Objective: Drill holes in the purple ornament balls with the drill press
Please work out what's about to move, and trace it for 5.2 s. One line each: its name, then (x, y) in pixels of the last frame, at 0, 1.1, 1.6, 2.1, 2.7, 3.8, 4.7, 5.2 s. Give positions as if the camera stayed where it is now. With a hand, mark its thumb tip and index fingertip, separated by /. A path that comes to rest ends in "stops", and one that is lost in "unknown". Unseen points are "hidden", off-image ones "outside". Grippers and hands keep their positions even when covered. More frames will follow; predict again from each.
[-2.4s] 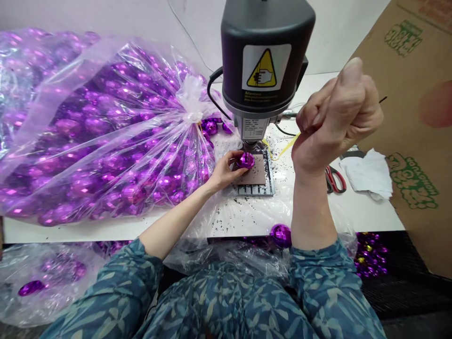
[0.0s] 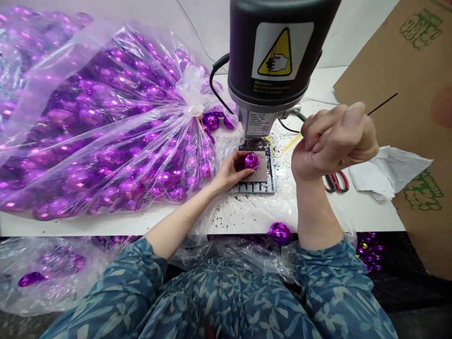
drill press feed lever: (298, 115) (301, 109) (303, 105) (306, 104) (305, 107) (307, 106) (300, 116) (300, 119)
purple ornament ball: (251, 162) (252, 168) (266, 215) (266, 215) hidden hidden hidden hidden
purple ornament ball: (230, 121) (230, 121) (231, 127) (232, 130) (240, 155) (251, 162) stops
left hand: (256, 171)/(248, 155) (254, 181)/(246, 163) unknown

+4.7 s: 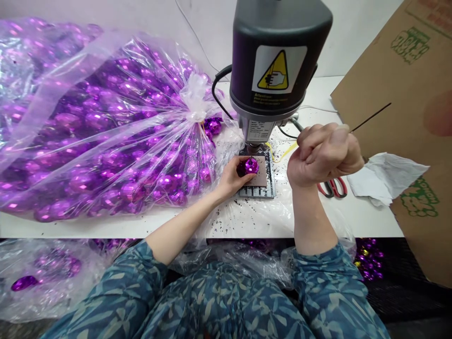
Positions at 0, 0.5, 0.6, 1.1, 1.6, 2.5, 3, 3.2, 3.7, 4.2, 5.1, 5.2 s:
drill press feed lever: (297, 124) (297, 127) (300, 121) (303, 110) (302, 110) (305, 112) (305, 113) (305, 113) (300, 117) (298, 123) (300, 116) (300, 114)
purple ornament ball: (251, 167) (252, 166) (251, 166) (249, 210) hidden hidden hidden hidden hidden hidden hidden hidden
purple ornament ball: hidden hidden hidden hidden (224, 127) (249, 160) (254, 165) (254, 165) (252, 165) (251, 165) (251, 167) (247, 171)
left hand: (255, 174)/(250, 159) (256, 174)/(249, 159) (256, 175)/(249, 160) (234, 158)/(235, 158) (228, 132)/(230, 118) (248, 167)/(244, 153) (253, 176)/(249, 158) (255, 174)/(248, 159) (255, 175)/(248, 159) (255, 176)/(248, 159) (254, 178)/(248, 161) (250, 185)/(247, 169)
right hand: (337, 131)/(318, 159) (326, 141)/(311, 165) (352, 99)/(318, 151) (381, 28)/(330, 104) (385, 30)/(333, 106) (433, 29)/(337, 109) (431, 31)/(341, 109) (432, 30)/(337, 107) (395, 55)/(329, 131) (347, 115)/(328, 155) (375, 52)/(324, 131) (398, 21)/(332, 120)

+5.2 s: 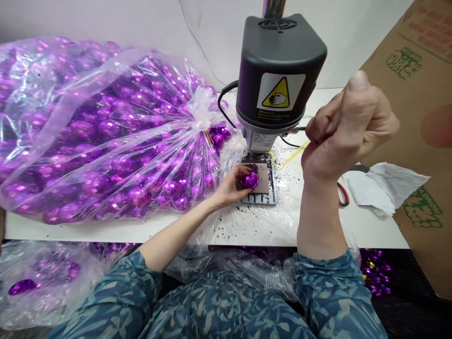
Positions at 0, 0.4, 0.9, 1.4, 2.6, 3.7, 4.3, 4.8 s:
drill press feed lever: (300, 129) (300, 128) (302, 130) (302, 131) (315, 135) (300, 135) (298, 141) (304, 131)
purple ornament ball: (251, 180) (259, 223) hidden hidden hidden hidden hidden hidden
purple ornament ball: hidden hidden (235, 146) (238, 170) (251, 174) (253, 174) (253, 175) (248, 194)
left hand: (252, 192)/(249, 176) (223, 147)/(229, 140) (237, 139)/(234, 137) (242, 171)/(236, 165) (255, 182)/(254, 167) (258, 183)/(250, 166) (258, 184)/(251, 167) (253, 209)/(250, 192)
right hand: (379, 61)/(329, 135) (368, 70)/(327, 133) (370, 78)/(327, 135) (372, 79)/(328, 137) (390, 82)/(329, 133) (340, 135)/(320, 168) (316, 159)/(308, 179) (392, 86)/(335, 133)

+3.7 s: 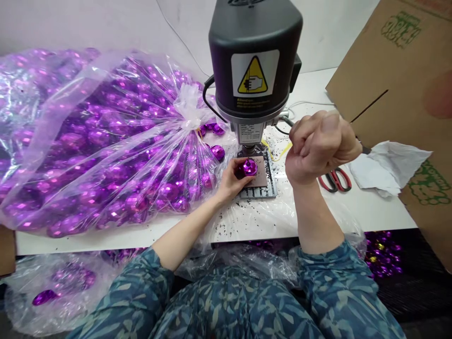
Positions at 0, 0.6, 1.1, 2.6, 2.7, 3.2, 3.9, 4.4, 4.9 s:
purple ornament ball: (249, 168) (250, 168) (246, 188) hidden hidden hidden hidden hidden hidden
purple ornament ball: (218, 153) (218, 153) (218, 153) (243, 164) (245, 169) stops
left hand: (255, 177)/(246, 160) (255, 177)/(246, 160) (252, 202)/(248, 186) (249, 171)/(247, 157) (249, 173)/(248, 160) (256, 174)/(247, 161) (254, 174)/(247, 160) (255, 174)/(248, 160) (253, 179)/(244, 166)
right hand: (326, 114)/(313, 154) (305, 144)/(302, 166) (374, 44)/(323, 113) (381, 57)/(326, 114) (387, 57)/(327, 114) (353, 60)/(304, 103) (323, 116)/(319, 153) (308, 137)/(310, 161) (361, 31)/(321, 113)

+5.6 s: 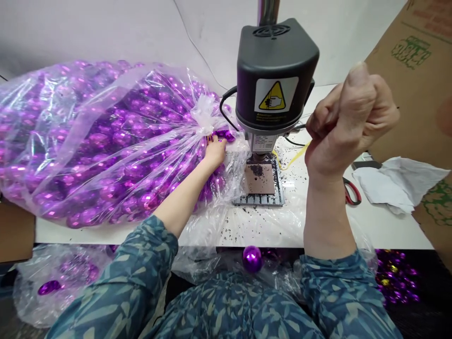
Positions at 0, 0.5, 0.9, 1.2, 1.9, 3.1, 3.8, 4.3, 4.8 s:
purple ornament ball: (239, 160) (249, 168) (249, 168) (254, 169) (260, 175) (258, 174) (256, 177) (264, 222) (264, 222)
left hand: (224, 151)/(229, 146) (248, 167)/(247, 162) (246, 165)/(244, 159) (250, 171)/(247, 160) (258, 184)/(254, 170) (261, 184)/(253, 171) (258, 189)/(252, 179) unknown
right hand: (380, 65)/(335, 122) (373, 70)/(331, 118) (366, 74)/(324, 118) (397, 80)/(337, 125) (398, 86)/(329, 125) (327, 147)/(320, 169) (352, 70)/(327, 127) (376, 57)/(334, 129) (376, 66)/(329, 127)

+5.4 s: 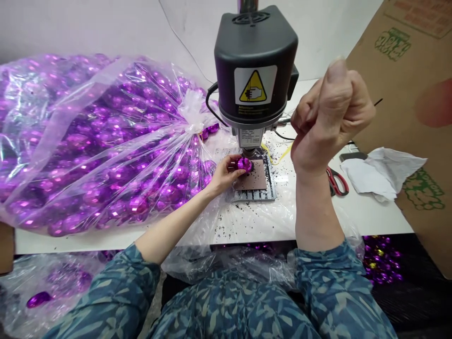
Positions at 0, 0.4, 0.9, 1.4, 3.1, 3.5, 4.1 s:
purple ornament ball: (244, 165) (248, 169) (248, 170) (246, 169) (251, 239) hidden hidden
purple ornament ball: hidden hidden hidden hidden hidden (222, 140) (232, 166)
left hand: (246, 170)/(241, 159) (250, 178)/(246, 163) (254, 179)/(246, 164) (253, 179)/(246, 164) (219, 139)/(219, 134) (225, 143)/(227, 139) (231, 162)/(232, 154)
right hand: (362, 64)/(317, 116) (359, 67)/(316, 120) (354, 79)/(317, 133) (319, 120)/(314, 157) (339, 38)/(314, 107) (351, 44)/(318, 110) (349, 58)/(313, 114)

